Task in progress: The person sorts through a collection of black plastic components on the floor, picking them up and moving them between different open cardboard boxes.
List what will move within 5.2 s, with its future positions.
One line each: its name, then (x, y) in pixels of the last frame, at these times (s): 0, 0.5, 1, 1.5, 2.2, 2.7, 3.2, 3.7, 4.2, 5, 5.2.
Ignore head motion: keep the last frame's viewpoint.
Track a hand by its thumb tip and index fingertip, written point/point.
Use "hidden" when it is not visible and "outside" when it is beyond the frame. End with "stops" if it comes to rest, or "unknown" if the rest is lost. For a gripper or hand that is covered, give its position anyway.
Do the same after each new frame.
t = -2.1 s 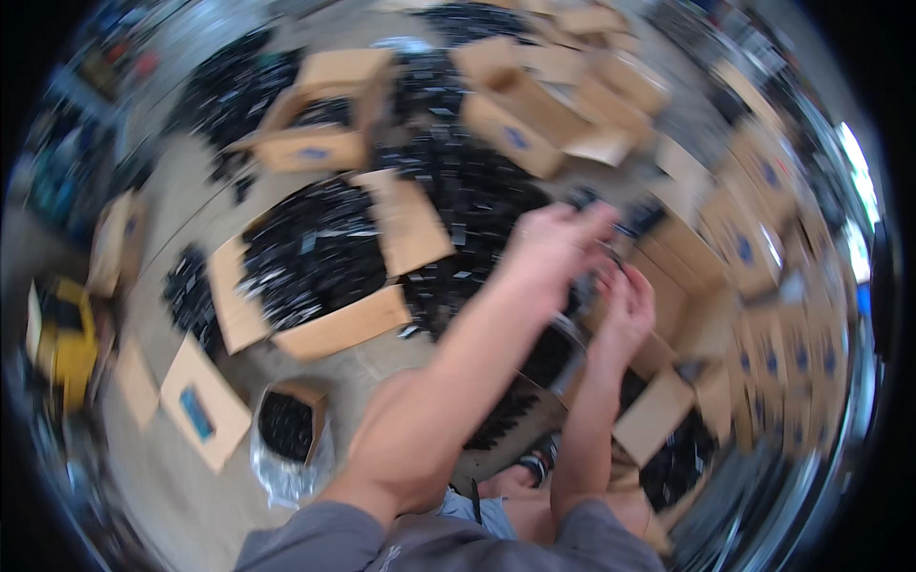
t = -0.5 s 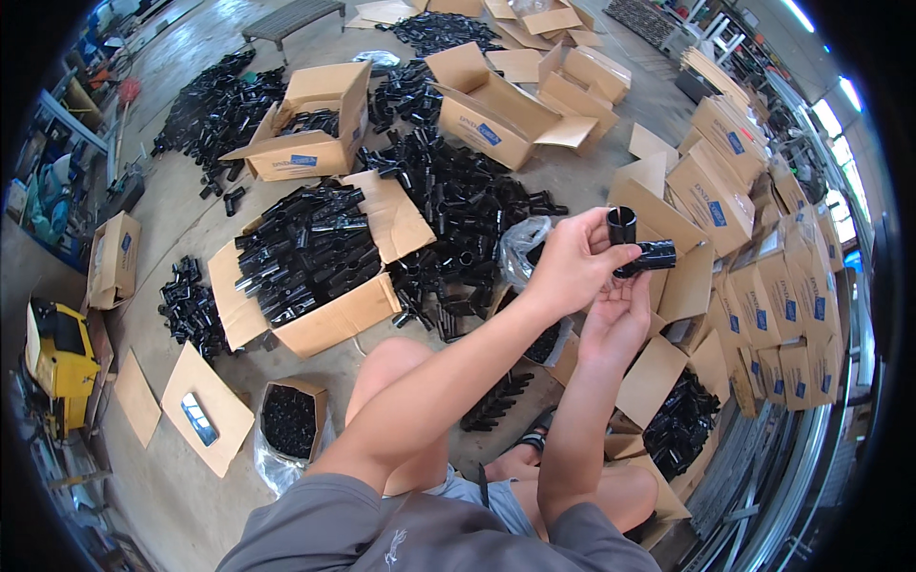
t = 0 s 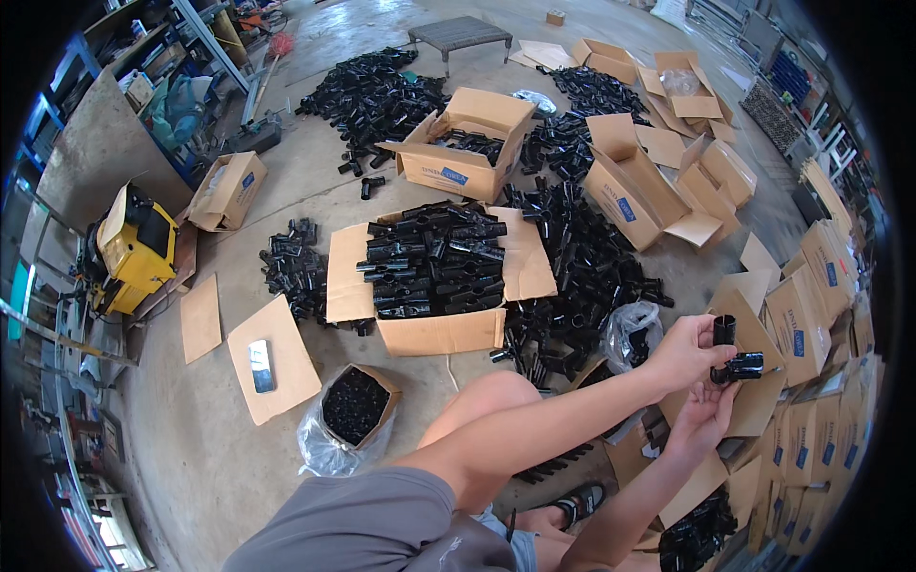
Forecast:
black pipe joint clamp: (731, 356) (737, 360) (709, 381) (703, 343) (708, 350) (706, 340) (710, 363) (713, 381) stops
small black nut: hidden hidden hidden hidden hidden hidden (743, 373) (716, 384) hidden hidden hidden
left hand: (732, 352)/(734, 340) (733, 366)/(740, 340) (722, 357)/(712, 345) (708, 325)/(701, 326) (714, 330)/(705, 328) (707, 323)/(698, 317) (716, 350)/(711, 338) (718, 377)/(717, 362) stops
right hand: (733, 389)/(730, 369) (736, 390)/(730, 368) (716, 382)/(711, 364) (648, 365)/(652, 367) (583, 394)/(594, 404) (633, 376)/(634, 377) (742, 379)/(746, 373) (716, 390)/(717, 384) stops

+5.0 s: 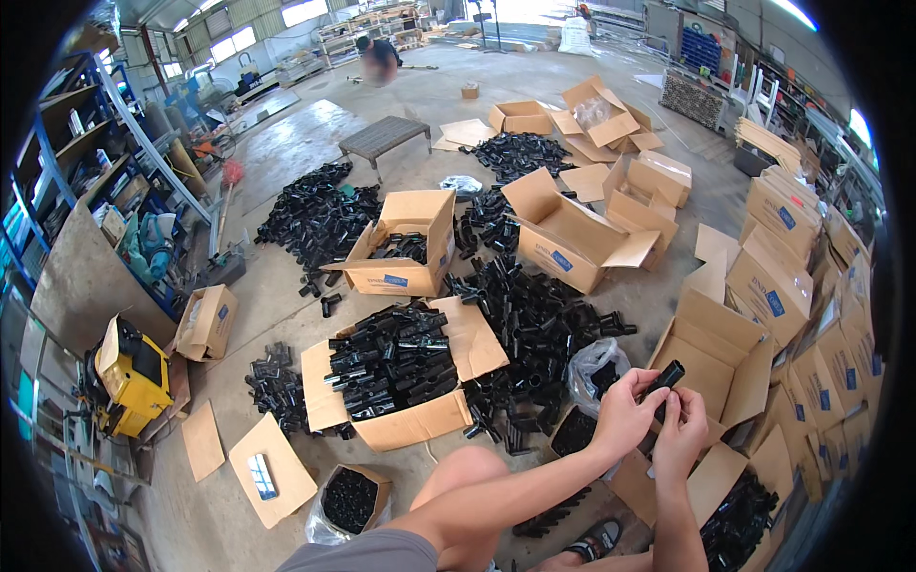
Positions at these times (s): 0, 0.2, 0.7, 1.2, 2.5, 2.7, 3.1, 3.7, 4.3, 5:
black pipe joint clamp: (663, 389) (662, 389) (664, 390) (663, 388) (642, 374) (618, 326) (634, 312) (607, 304) (639, 347) (662, 378)
small black bolt: hidden hidden hidden hidden hidden hidden hidden (644, 332) (654, 369) hidden
left hand: (663, 388)/(658, 375) (663, 391)/(658, 377) (665, 391)/(660, 379) (661, 389)/(657, 377) (640, 366)/(638, 344) (613, 315)/(606, 292) (617, 307)/(611, 284) (588, 296)/(587, 286) (625, 338)/(623, 312) (651, 381)/(656, 342)
right hand: (675, 397)/(674, 392) (673, 398)/(671, 394) (677, 395)/(676, 394) (675, 394)/(670, 396) (682, 381)/(673, 375) (636, 378)/(632, 382) (605, 391)/(606, 393) (645, 342)/(649, 334) (660, 374)/(665, 364) (674, 399)/(672, 385)

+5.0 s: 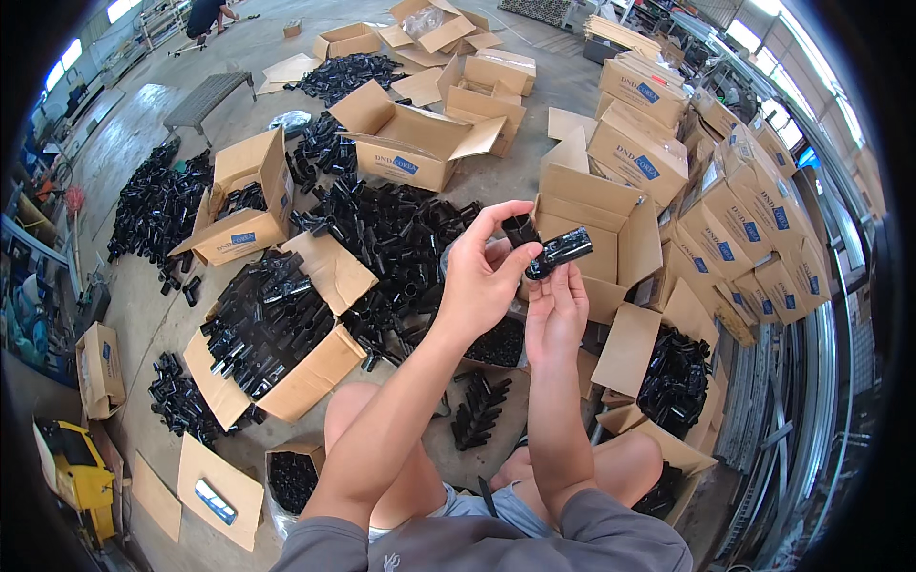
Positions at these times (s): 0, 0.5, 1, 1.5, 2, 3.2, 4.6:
black pipe joint clamp: (545, 246) (523, 265) (493, 244) (490, 223) (496, 228) (527, 237) (567, 262)
small black nut: hidden hidden hidden hidden hidden (567, 223) (576, 259)
left hand: (534, 250)/(526, 208) (522, 249)/(523, 247) (492, 231)/(490, 221) (479, 213)/(471, 209) (485, 219)/(478, 214) (519, 231)/(511, 214) (562, 264)/(558, 240)
right hand: (566, 266)/(558, 252) (538, 265)/(529, 258) (503, 296)/(505, 295) (493, 356)/(496, 350) (484, 357)/(488, 352) (572, 223)/(569, 214) (578, 263)/(575, 258)

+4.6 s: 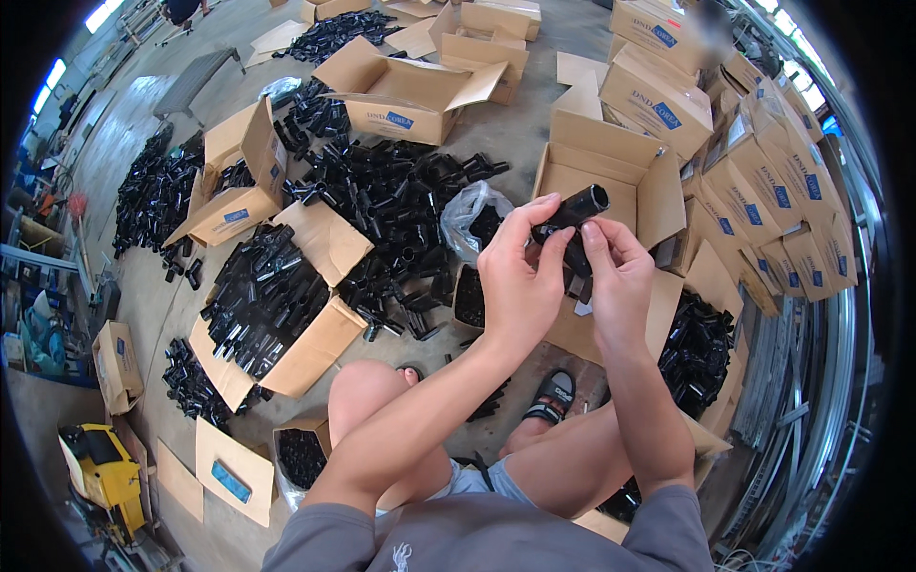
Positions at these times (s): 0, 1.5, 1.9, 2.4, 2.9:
black pipe joint clamp: (571, 229) (565, 227) (562, 218) (552, 214) (547, 212)
small black nut: (582, 225) (575, 229) (568, 230) (562, 220) (553, 224)
left hand: (564, 232)/(557, 202) (561, 233)/(550, 216) (555, 229)/(544, 213) (549, 225)/(536, 207) (544, 222)/(532, 204)
right hand: (584, 230)/(581, 223) (581, 236)/(576, 235) (574, 241)/(572, 238) (568, 232)/(566, 223) (560, 229)/(557, 221)

